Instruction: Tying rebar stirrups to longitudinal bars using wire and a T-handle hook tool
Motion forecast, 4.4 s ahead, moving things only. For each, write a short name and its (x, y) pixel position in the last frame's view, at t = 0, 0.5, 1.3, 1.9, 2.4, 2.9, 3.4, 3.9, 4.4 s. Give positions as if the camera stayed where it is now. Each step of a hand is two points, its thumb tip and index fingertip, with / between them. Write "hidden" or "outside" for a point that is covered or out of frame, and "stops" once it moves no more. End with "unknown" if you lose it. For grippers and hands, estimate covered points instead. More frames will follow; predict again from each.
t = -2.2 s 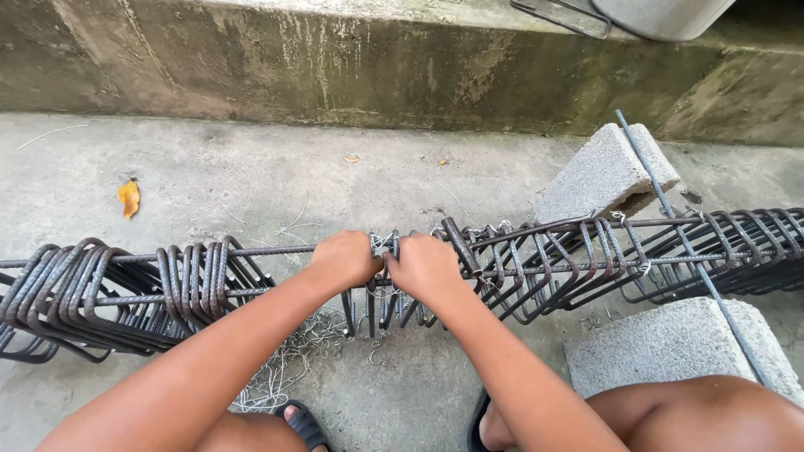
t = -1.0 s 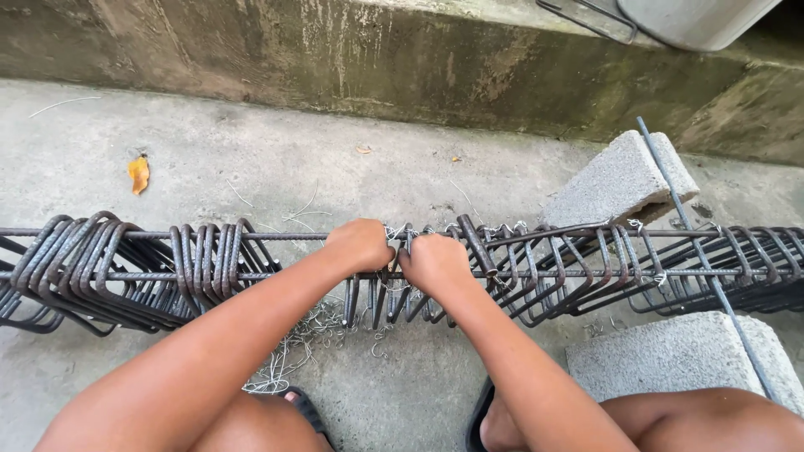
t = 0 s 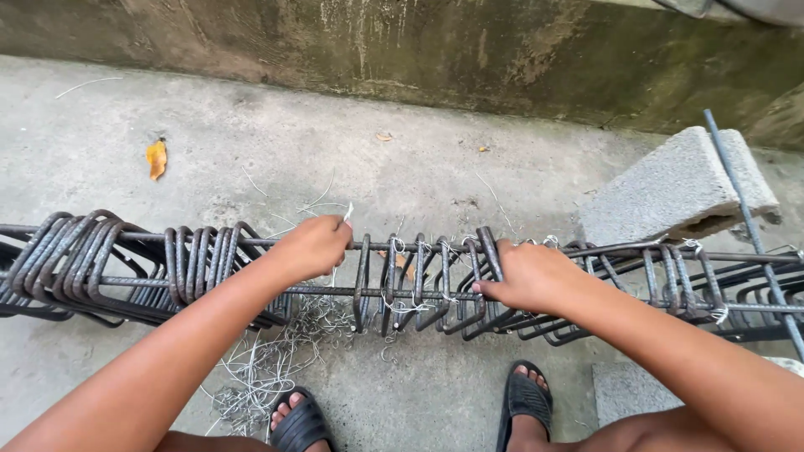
metal T-handle hook tool: (534, 256) (568, 248) (576, 247) (589, 228) (507, 296) (500, 278) (478, 266) (479, 270) (484, 260)
short piece of silver tie wire: (345, 220) (328, 216) (330, 208) (326, 212) (334, 219) (332, 216) (331, 217) (334, 214) (342, 232)
left hand: (353, 230)/(347, 261) (320, 197)/(327, 198) (341, 216)/(338, 230) (333, 212)/(332, 225) (334, 212)/(337, 227) (333, 211)/(337, 226) (334, 208)/(335, 220) (334, 206)/(335, 219) (334, 232)/(331, 240)
right hand: (480, 288)/(507, 258) (538, 252)/(547, 251) (599, 256)/(573, 252) (632, 247)/(610, 238) (551, 308)/(527, 294) (541, 289)/(516, 281) (516, 272)/(498, 263) (517, 264)/(509, 253) (523, 254)/(521, 243)

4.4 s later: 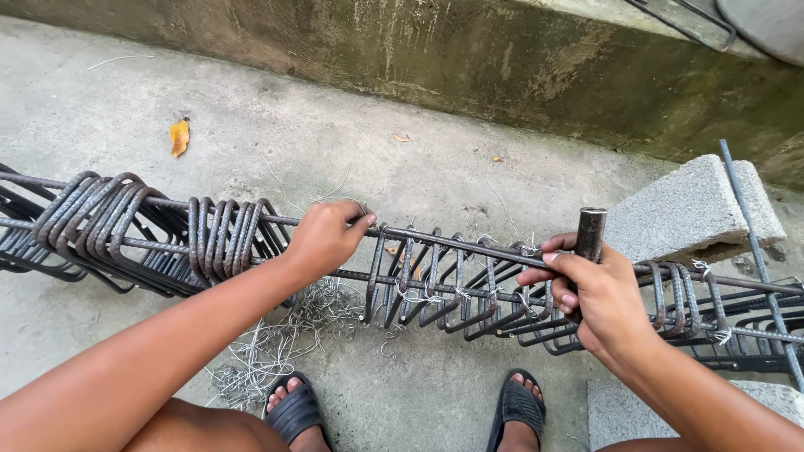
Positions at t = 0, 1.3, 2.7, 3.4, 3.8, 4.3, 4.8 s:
metal T-handle hook tool: (513, 259) (495, 264) (482, 282) (503, 177) (495, 167) (455, 150) (452, 154)
short piece of silver tie wire: (373, 221) (385, 220) (378, 214) (386, 216) (389, 220) (394, 219) (383, 226)
left hand: (367, 220)/(362, 228) (381, 216)/(392, 209) (377, 213)/(377, 212) (382, 219)/(385, 217) (383, 230)/(388, 221) (387, 227)/(389, 220) (395, 255)/(371, 277)
right hand: (551, 256)/(550, 246) (539, 261)/(536, 266) (528, 336)/(536, 319) (542, 147)/(544, 142) (530, 131)/(543, 121) (483, 93)/(488, 82) (483, 94)/(479, 90)

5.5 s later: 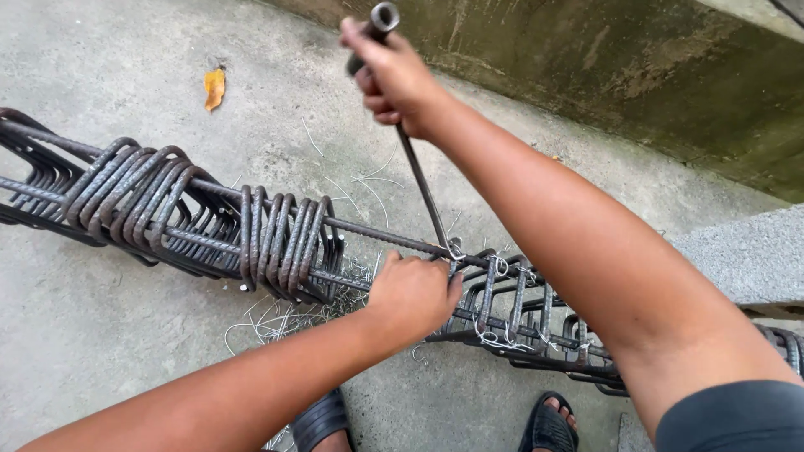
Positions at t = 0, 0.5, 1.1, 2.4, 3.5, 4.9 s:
metal T-handle hook tool: (404, 141) (268, 213) (370, 345) (469, 368) (451, 369) (671, 432)
left hand: (458, 281)/(432, 290) (456, 313)/(438, 315) outside (428, 309)/(417, 295) (423, 315)/(419, 299) (442, 312)/(420, 312)
right hand: (348, 31)/(340, 57) (193, 190)/(244, 222) (289, 425)/(295, 412) outside/(468, 451) outside/(437, 443) outside

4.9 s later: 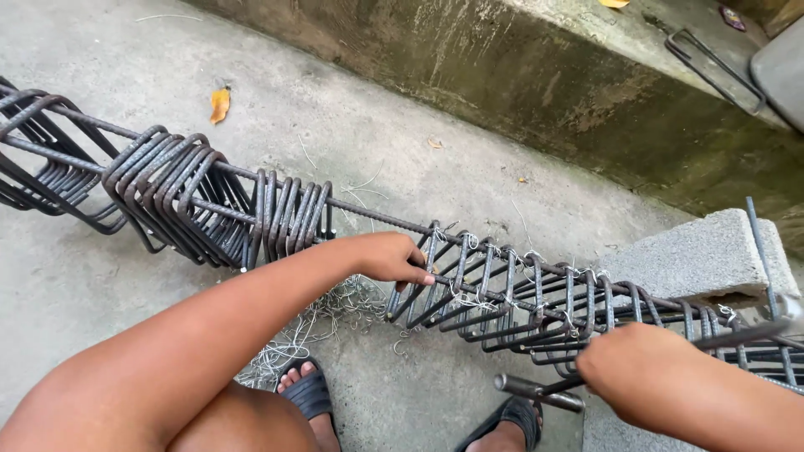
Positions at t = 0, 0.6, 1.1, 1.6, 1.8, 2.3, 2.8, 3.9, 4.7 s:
metal T-handle hook tool: (616, 364) (531, 232) (474, 229) (479, 224) (490, 229) (515, 244) (517, 257) (546, 236) (508, 278)
left hand: (429, 281)/(409, 285) (426, 279)/(409, 287) (428, 281)/(412, 288) (431, 282)/(412, 288) (431, 283)/(413, 289) (431, 283)/(415, 290) (429, 281)/(416, 289) (428, 266)/(406, 262) (432, 230)/(442, 231)
right hand: (613, 394)/(619, 395) (601, 257)/(613, 263) (522, 239)/(547, 238) (529, 240)/(558, 236) (540, 241)/(569, 243) (564, 264)/(569, 261) (559, 288)/(552, 296) (572, 285)/(560, 296) (541, 316)/(525, 318)

